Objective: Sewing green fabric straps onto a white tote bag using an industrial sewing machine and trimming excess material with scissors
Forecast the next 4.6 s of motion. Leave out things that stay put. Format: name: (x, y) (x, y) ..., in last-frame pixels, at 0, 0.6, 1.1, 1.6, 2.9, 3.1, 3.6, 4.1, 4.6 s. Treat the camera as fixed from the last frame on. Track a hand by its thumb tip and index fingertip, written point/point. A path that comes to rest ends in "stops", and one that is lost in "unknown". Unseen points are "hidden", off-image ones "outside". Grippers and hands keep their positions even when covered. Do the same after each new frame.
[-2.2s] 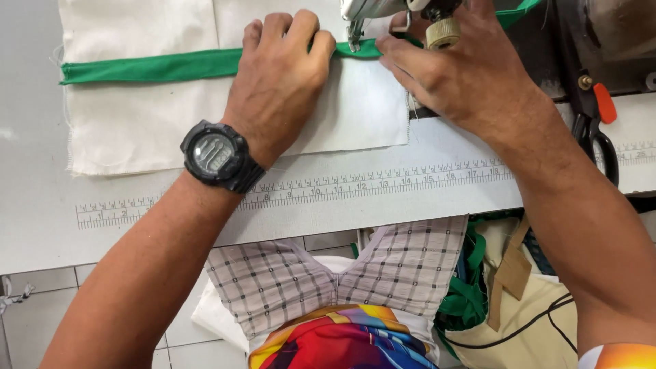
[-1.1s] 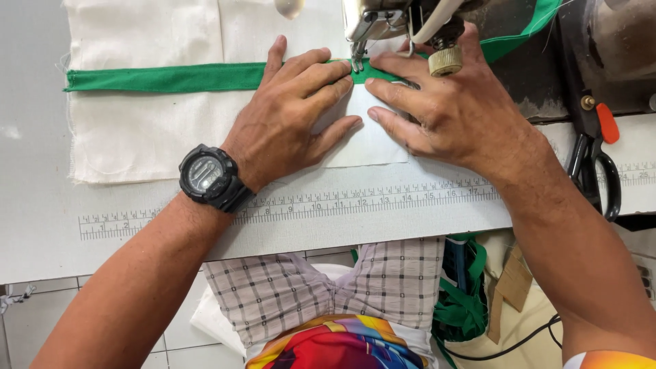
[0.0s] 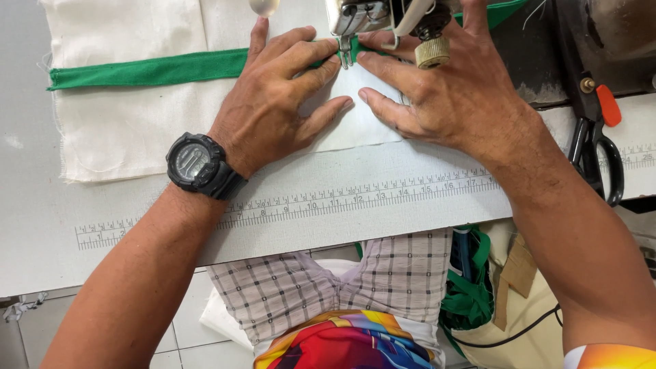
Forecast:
white tote bag with green straps: (205, 43) (202, 31) (198, 30) (210, 63) (279, 177) (282, 190) (290, 225) (290, 201) (286, 183)
left hand: (348, 101)/(341, 66) (347, 97)/(337, 61) (345, 95)/(334, 57) (237, 89)/(203, 53) (349, 159)/(343, 90) unknown
right hand: (359, 89)/(359, 48) (469, 171)/(464, 108) unknown

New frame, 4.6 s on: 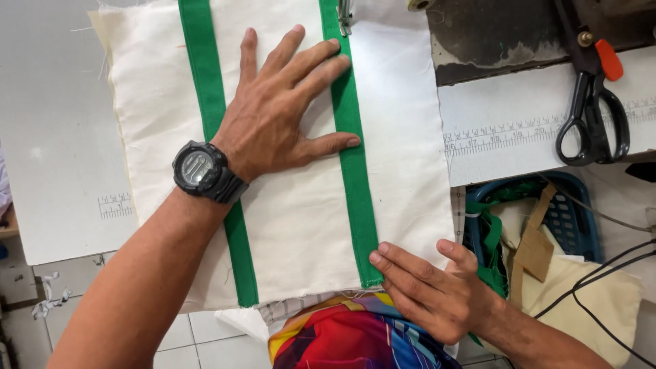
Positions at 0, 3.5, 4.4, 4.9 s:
white tote bag with green straps: (287, 138) (271, 21) (259, 34) (255, 31)
left hand: (354, 142)/(344, 61) outside (354, 89)/(348, 60) (349, 82)/(350, 61)
right hand: (388, 288)/(390, 297) (374, 89)/(367, 83) (370, 113)/(369, 94) (374, 108)/(372, 93)

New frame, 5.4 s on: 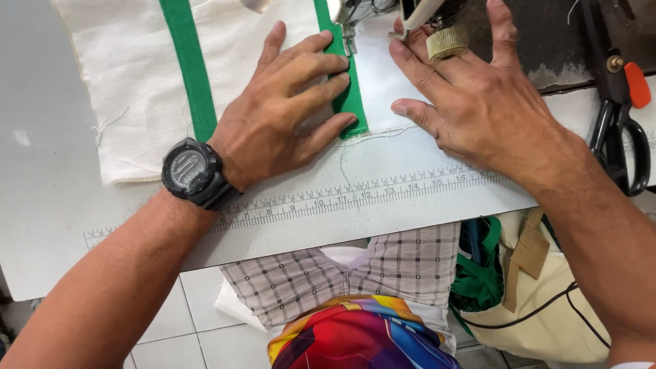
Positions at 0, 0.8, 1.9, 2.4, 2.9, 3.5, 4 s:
white tote bag with green straps: (246, 62) (248, 52) (227, 24) (199, 5) outside (166, 167) (164, 152)
left hand: (354, 116)/(351, 83) (358, 121)/(349, 86) (347, 62)/(336, 25) (334, 18)/(275, 9) outside (117, 162)/(75, 122) (193, 198)/(193, 131)
right hand: (399, 105)/(395, 43) (402, 113)/(392, 100) (404, 63)/(385, 37) unknown

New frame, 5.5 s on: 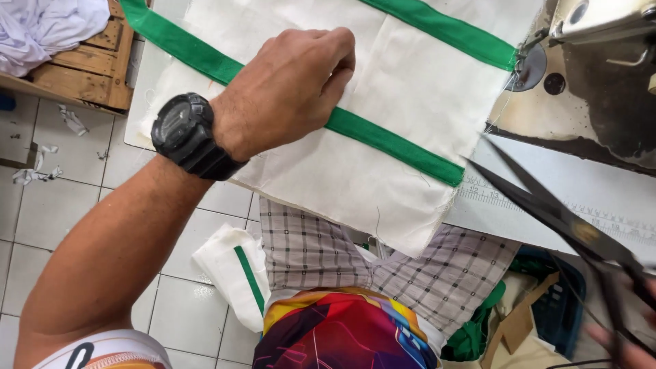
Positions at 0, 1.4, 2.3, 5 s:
white tote bag with green straps: (359, 77) (347, 83) (351, 61) (274, 63)
large black scissors: (586, 236) (508, 170) (598, 198) (655, 112)
left hand: (336, 68)/(331, 75) (287, 45)/(280, 60) (412, 85)/(426, 36) (411, 48)/outside
right hand: (607, 343)/(611, 298) (544, 261)/(573, 206) (597, 285)/(640, 251) unknown

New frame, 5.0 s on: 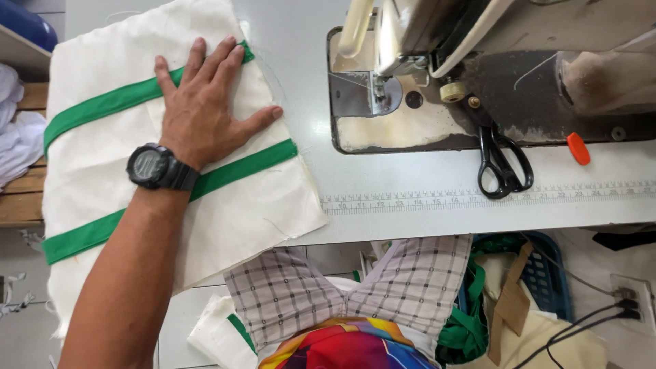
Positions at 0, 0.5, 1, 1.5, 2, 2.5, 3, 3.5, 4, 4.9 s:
white tote bag with green straps: (169, 159) (215, 271) (217, 251) (205, 238) (199, 229) (200, 226) (197, 224) (187, 228) (162, 214) (108, 185)
large black scissors: (477, 110) (465, 123) (504, 185) (373, 262) (317, 229) (302, 209) (280, 192) (313, 162) (368, 173) (376, 178)
left hand: (279, 114)/(244, 51) (295, 203)/(263, 153) (271, 202)/(241, 167) (270, 201)/(237, 159) (272, 202)/(229, 164) (272, 203)/(226, 161) (271, 202)/(226, 160) (252, 185)/(200, 147) unknown

